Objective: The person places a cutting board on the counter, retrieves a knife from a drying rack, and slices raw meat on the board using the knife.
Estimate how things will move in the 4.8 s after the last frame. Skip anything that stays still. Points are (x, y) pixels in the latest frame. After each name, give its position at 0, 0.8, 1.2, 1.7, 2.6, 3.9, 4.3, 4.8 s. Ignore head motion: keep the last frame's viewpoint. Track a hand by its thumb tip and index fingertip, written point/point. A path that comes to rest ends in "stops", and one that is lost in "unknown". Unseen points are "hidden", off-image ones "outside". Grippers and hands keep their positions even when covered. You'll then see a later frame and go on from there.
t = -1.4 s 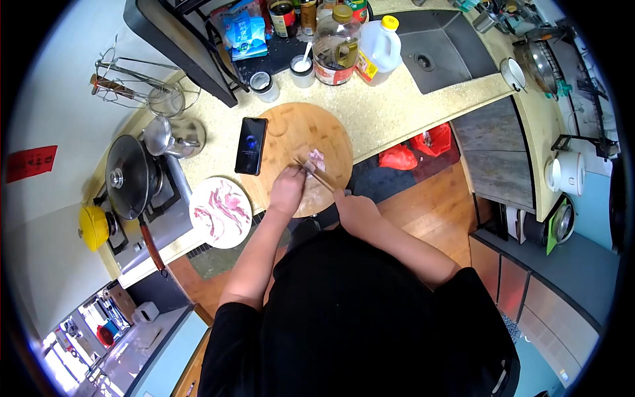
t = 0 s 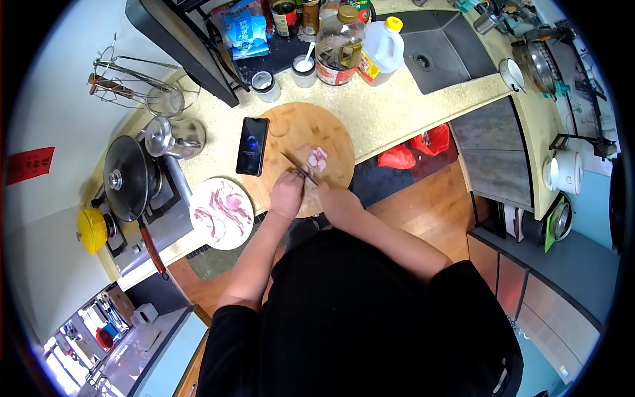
kitchen cleaver: (302, 170) (303, 180) (290, 171) (315, 158) (312, 169) (293, 162) (289, 159) (310, 151)
right hand: (325, 197)/(326, 193) (331, 208)/(330, 202) (316, 197)/(314, 186) (341, 186)/(341, 178) (335, 197)/(334, 193) (320, 188)/(319, 183) (316, 184)/(316, 179) (330, 179)/(335, 175)

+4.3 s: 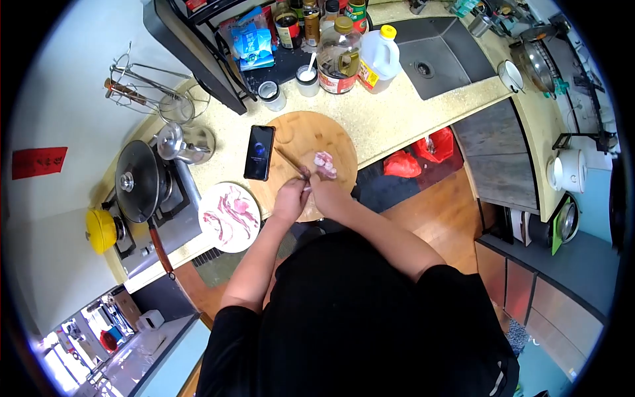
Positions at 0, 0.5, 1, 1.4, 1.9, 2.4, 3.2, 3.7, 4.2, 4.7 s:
kitchen cleaver: (294, 164) (314, 156) (323, 150) (312, 177) (315, 174) (320, 169) (321, 171) (324, 169) (314, 176) (320, 181)
short piece of raw pork: (305, 187) (310, 180) (313, 168) hidden hidden hidden hidden hidden hidden hidden
long streaky pork belly strip: (242, 209) (242, 209) (242, 209) (242, 209) (242, 209) (242, 209) (234, 206) (283, 182) (295, 187) (303, 185)
left hand: (306, 187)/(303, 184) (308, 178)/(310, 178) (309, 167)/(312, 162) (233, 212)/(228, 211) (228, 238)/(220, 235) (208, 241)/(213, 234) (233, 206)/(232, 201) (274, 191)/(275, 185) (290, 201)/(282, 190) (308, 185)/(307, 178)
right hand: (320, 188)/(320, 183) (333, 183)/(338, 178) (342, 179)/(348, 177) (339, 198)/(341, 193) (340, 193)/(344, 189) (343, 189)/(348, 185) (343, 192)/(348, 189) (348, 192)/(352, 189) (341, 204)/(341, 200) (346, 210)/(344, 202)

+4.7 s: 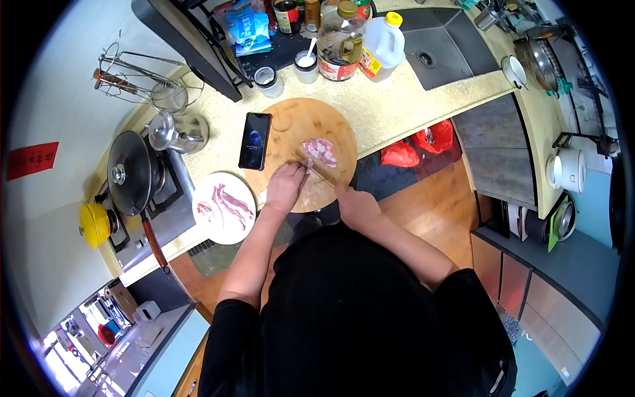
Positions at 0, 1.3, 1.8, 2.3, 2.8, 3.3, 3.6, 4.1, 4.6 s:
kitchen cleaver: (319, 171) (312, 174) (320, 153) (323, 158) (317, 169) (317, 167) (307, 161) (313, 168) (315, 159)
long streaky pork belly strip: (301, 175) (295, 173) (282, 171) (306, 170) stops
left hand: (305, 175)/(305, 168) (301, 173)/(299, 173) (291, 177)/(277, 166) (308, 176)/(309, 167) (310, 176)/(312, 171) (305, 174)/(307, 167) (301, 172)/(303, 166) (301, 171)/(302, 170) (304, 176)/(294, 163)
right hand: (344, 201)/(343, 194) (336, 200)/(337, 198) (349, 180)/(348, 174) (351, 185)/(351, 181) (344, 196)/(345, 193) (336, 193)/(337, 190) (331, 190)/(331, 185) (335, 195)/(336, 192) (339, 192)/(340, 187)

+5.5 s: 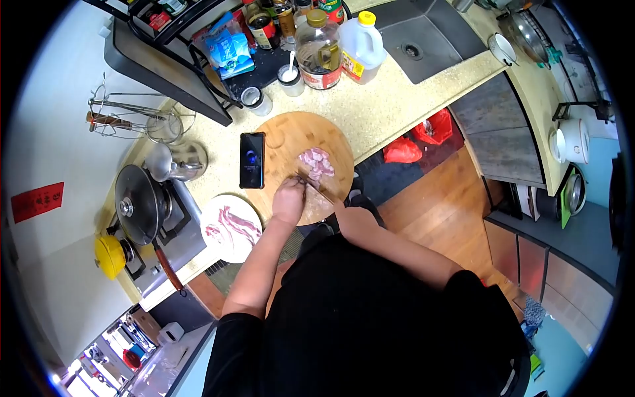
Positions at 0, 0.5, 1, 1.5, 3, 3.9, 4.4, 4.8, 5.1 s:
kitchen cleaver: (317, 191) (311, 181) (306, 178) (316, 192) (315, 168) (313, 182) (299, 174) (300, 174) (309, 178)
left hand: (300, 191)/(302, 189) (302, 193)/(305, 189) (300, 195)/(289, 187) (300, 192)/(301, 186) (300, 201)/(284, 192) (307, 192)/(298, 182) (305, 189)/(306, 183) stops
right hand: (333, 207)/(333, 202) (338, 204)/(338, 198) (336, 204)/(337, 199) (344, 215)/(345, 210) (344, 195)/(344, 190) (342, 208)/(341, 202) (325, 197)/(325, 192) (325, 196)/(327, 193) (337, 202)/(338, 198)

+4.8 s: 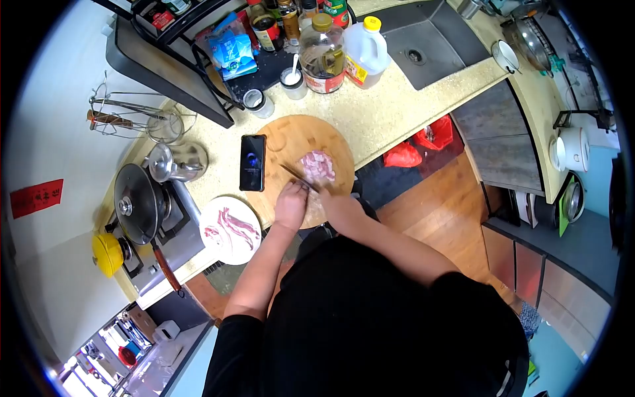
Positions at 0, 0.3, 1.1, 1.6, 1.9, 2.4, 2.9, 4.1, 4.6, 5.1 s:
kitchen cleaver: (301, 179) (309, 183) (315, 197) (303, 182) (301, 181) (298, 187) (296, 184) (314, 172) (306, 180) (294, 170)
left hand: (304, 193)/(305, 190) (308, 190)/(305, 187) (302, 196)/(303, 190) (300, 198)/(303, 191) (305, 193)/(301, 186) (301, 205)/(292, 193) (297, 200)/(299, 193) (304, 195)/(297, 193) (302, 196)/(296, 187) (301, 193)/(303, 187)
right hand: (325, 201)/(326, 197) (337, 207)/(338, 203) (342, 220)/(342, 216) (326, 207)/(327, 203) (328, 206)/(328, 202) (331, 213)/(332, 208) (323, 211)/(323, 207) (343, 198)/(343, 192) (337, 208)/(337, 203) (318, 199)/(318, 193)

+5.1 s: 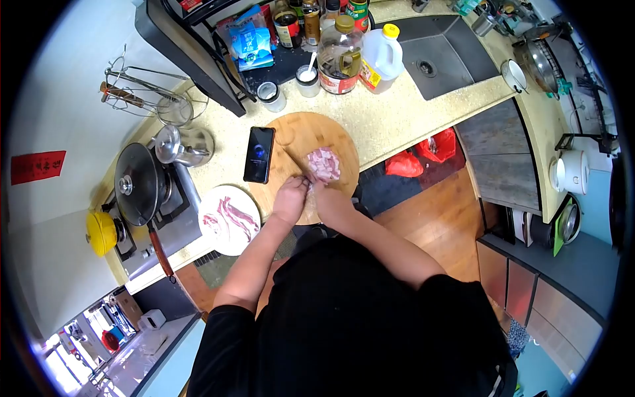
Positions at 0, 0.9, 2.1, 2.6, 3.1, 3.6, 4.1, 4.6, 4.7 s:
kitchen cleaver: (301, 165) (316, 172) (318, 171) (312, 175) (334, 163) (327, 173) (319, 172) (320, 162) (323, 167)
long streaky pork belly strip: (306, 186) (304, 185) (302, 183) (293, 177) (309, 174) hidden hidden hidden hidden
pale skin-on pork belly strip: (222, 221) (222, 221) (222, 221) (222, 221) (222, 221) (222, 221) (222, 225) (260, 218) (296, 198)
pile of pork slices: (323, 165) (323, 165) (323, 165) (323, 165) (323, 165) (323, 165) (321, 161) (323, 150) (323, 150)
left hand: (304, 189)/(308, 182) (304, 193)/(290, 175) (302, 195)/(300, 181) (296, 182)/(291, 168) (305, 173)/(309, 173) (297, 165)/(296, 160) (226, 234)/(216, 230) (254, 219)/(262, 210) (290, 198)/(298, 197)
right hand: (321, 195)/(322, 190) (343, 208)/(343, 202) (336, 204)/(339, 196) (334, 207)/(335, 198) (347, 195)/(353, 192) (347, 202)/(353, 200) (356, 179)/(351, 173) (348, 180)/(350, 175) (348, 190)/(353, 186)

